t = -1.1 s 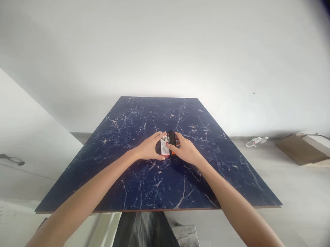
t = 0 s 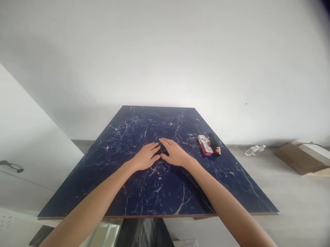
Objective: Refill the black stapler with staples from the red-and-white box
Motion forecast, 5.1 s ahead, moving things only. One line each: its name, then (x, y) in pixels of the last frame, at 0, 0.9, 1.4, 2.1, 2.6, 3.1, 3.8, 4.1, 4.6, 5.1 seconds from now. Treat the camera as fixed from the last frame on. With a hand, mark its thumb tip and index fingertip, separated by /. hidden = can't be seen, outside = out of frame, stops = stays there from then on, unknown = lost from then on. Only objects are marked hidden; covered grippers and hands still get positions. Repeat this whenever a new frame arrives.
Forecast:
black stapler: (214, 144) (214, 144) (214, 144) (214, 144) (214, 144) (212, 140) (121, 133) (121, 134) (122, 133) (122, 135)
red-and-white staple box: (207, 148) (207, 148) (207, 148) (207, 148) (206, 148) (205, 147) hidden hidden hidden (111, 141)
small white printed box: (202, 139) (202, 139) (202, 139) (202, 139) (201, 139) (201, 139) hidden hidden hidden (117, 132)
left hand: (161, 153)/(163, 146) (160, 155)/(163, 151) (160, 154)/(163, 151) (160, 154)/(163, 151) (160, 154)/(163, 149) (161, 154)/(165, 149) (114, 129)/(119, 132) (116, 128)/(117, 132) (125, 139)/(120, 132) (163, 157)/(168, 157)
right hand: (164, 153)/(160, 139) (160, 157)/(157, 146) (160, 158)/(157, 146) (161, 157)/(157, 148) (189, 135)/(190, 128) (208, 143)/(212, 144) (120, 136)/(124, 136) (142, 141)/(142, 137) (153, 150)/(150, 146) (159, 161)/(154, 144)

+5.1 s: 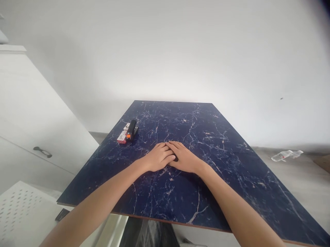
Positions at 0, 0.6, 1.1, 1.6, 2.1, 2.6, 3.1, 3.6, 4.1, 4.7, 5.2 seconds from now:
black stapler: (132, 130) (133, 127) (133, 127) (132, 127) (134, 127) (133, 128) (134, 127) (148, 131) (146, 130) (137, 128) (137, 129)
left hand: (175, 156)/(180, 157) (131, 127)/(131, 124) (131, 126)/(131, 127) (136, 131)/(130, 126) (136, 130)/(130, 125) (137, 133)/(125, 122) (136, 134)/(130, 129) (138, 133)/(146, 131) (144, 134)/(142, 132) (139, 133)/(135, 131) (122, 137)/(122, 132)
right hand: (170, 160)/(165, 141) (167, 155)/(165, 147) (167, 155)/(165, 147) (167, 155)/(166, 147) (167, 155)/(165, 147) (167, 154)/(165, 146) (145, 129)/(141, 120) (158, 125)/(155, 126) (156, 131)/(153, 129) (150, 135)/(147, 130) (176, 145)/(171, 142)

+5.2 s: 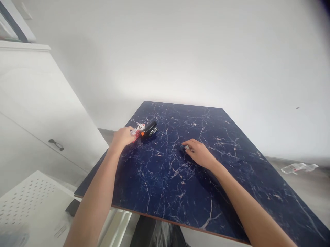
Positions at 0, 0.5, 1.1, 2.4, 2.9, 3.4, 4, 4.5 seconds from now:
red-and-white staple box: (135, 134) (181, 160) (180, 161) hidden (143, 149) (146, 149) stops
left hand: (134, 136)/(134, 131) (179, 166)/(184, 158) (138, 137)/(138, 131) (157, 146)/(162, 138) (150, 136)/(145, 125) stops
right hand: (188, 149)/(182, 145) (191, 152)/(188, 151) (191, 154)/(187, 151) (179, 147)/(176, 146) (184, 152)/(180, 150) (181, 154)/(176, 152) stops

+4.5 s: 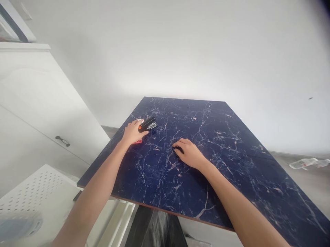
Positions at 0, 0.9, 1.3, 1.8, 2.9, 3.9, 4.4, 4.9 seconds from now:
black stapler: (147, 125) (147, 125) (147, 125) (147, 125) (165, 137) (176, 144) stops
red-and-white staple box: (138, 141) (138, 141) (138, 141) (138, 141) (147, 152) (154, 158) stops
red-and-white staple box: (131, 131) (131, 131) (131, 131) (131, 131) hidden hidden (159, 141) (157, 141)
small white printed box: (140, 122) (140, 122) (140, 122) (140, 122) (162, 131) (172, 138) stops
left hand: (148, 132)/(144, 120) (163, 135)/(165, 129) (187, 153)/(190, 150) (187, 157)/(189, 157) (162, 144)/(166, 134) unknown
right hand: (177, 149)/(173, 147) (176, 150)/(174, 137) (182, 161)/(178, 139) (178, 163)/(176, 141) (179, 150)/(180, 136) (184, 150)/(187, 151) (190, 150)/(190, 150) (197, 151)/(196, 150)

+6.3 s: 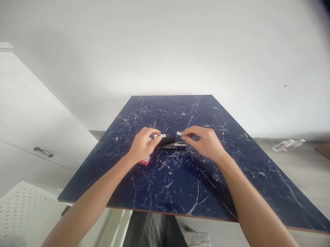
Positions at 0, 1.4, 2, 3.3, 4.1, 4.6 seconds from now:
red-and-white staple box: (145, 161) (145, 161) hidden (148, 154) (150, 156) (159, 157)
red-and-white staple box: (149, 140) (149, 140) hidden (147, 143) (147, 151) (158, 151)
left hand: (160, 137)/(161, 135) (157, 147)/(158, 139) (166, 154)/(167, 139) (153, 150)/(152, 143) (142, 160)/(157, 146) (158, 162)/(166, 142)
right hand: (184, 138)/(181, 137) (182, 151)/(183, 145) (181, 145)/(182, 143) (175, 147)/(178, 149) (175, 148)/(176, 149) (174, 150)/(175, 149)

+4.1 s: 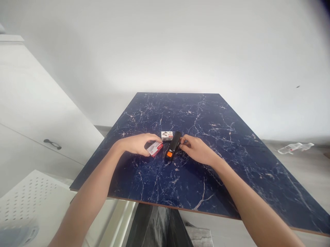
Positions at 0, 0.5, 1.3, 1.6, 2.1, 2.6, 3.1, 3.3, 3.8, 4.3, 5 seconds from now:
black stapler: (174, 145) (174, 145) (175, 146) (175, 145) (175, 146) (193, 136) (249, 124) (250, 124) (248, 129) stops
red-and-white staple box: (157, 152) (165, 153) (166, 157) (166, 157) hidden hidden hidden hidden hidden hidden hidden
red-and-white staple box: (154, 147) (165, 147) (166, 149) (166, 150) (167, 150) (184, 142) (235, 129) (234, 132) stops
small white printed box: (167, 136) (167, 136) (165, 135) (167, 136) (168, 139) (185, 132) (236, 121) (229, 123) stops
left hand: (149, 155)/(163, 143) (165, 158)/(173, 139) (158, 138)/(167, 134) (165, 145)/(170, 129) (167, 161)/(170, 131) (186, 155)/(187, 126) (241, 141)/(238, 116) (232, 135)/(225, 116) (182, 147)/(185, 145) (183, 152)/(186, 155) (183, 151)/(187, 148)
right hand: (182, 145)/(183, 146) (181, 147)/(182, 146) (182, 147)/(181, 147) (181, 147)/(181, 146) (182, 148)/(181, 144) (190, 139)/(194, 132) (244, 128)/(248, 124) (249, 123)/(259, 117) (175, 156)/(173, 136) (173, 163)/(172, 136) (176, 161)/(173, 137)

